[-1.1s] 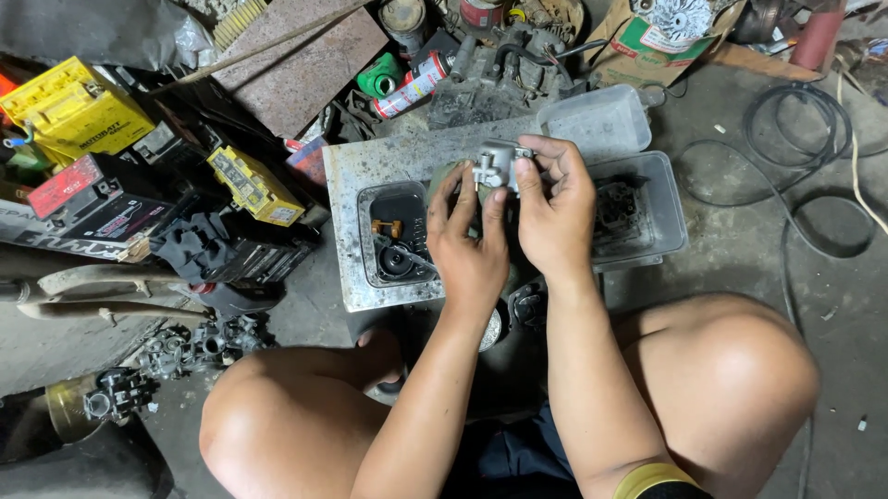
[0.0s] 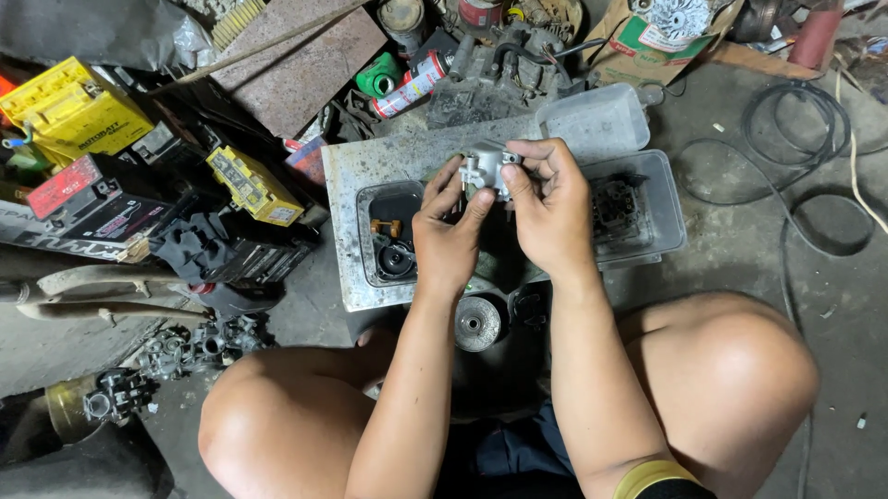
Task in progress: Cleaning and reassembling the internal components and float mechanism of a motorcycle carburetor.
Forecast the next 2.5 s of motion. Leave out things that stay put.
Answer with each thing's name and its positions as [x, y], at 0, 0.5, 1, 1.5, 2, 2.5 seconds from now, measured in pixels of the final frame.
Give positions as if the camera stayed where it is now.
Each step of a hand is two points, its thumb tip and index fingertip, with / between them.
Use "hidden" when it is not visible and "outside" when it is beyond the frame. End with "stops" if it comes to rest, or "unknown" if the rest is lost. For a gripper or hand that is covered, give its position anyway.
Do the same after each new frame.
silver carburetor body: [490, 172] [502, 173] [508, 178] [500, 193] [507, 204] [499, 219]
left hand: [492, 192]/[464, 162] [478, 189]/[469, 164] [464, 186]/[484, 181] [462, 187]/[471, 186] [489, 193]/[485, 171] [473, 190]/[476, 189]
right hand: [508, 167]/[512, 147] [530, 155]/[525, 139] [541, 152]/[529, 134] [527, 163]/[509, 151] [517, 169]/[503, 145] [508, 180]/[490, 159]

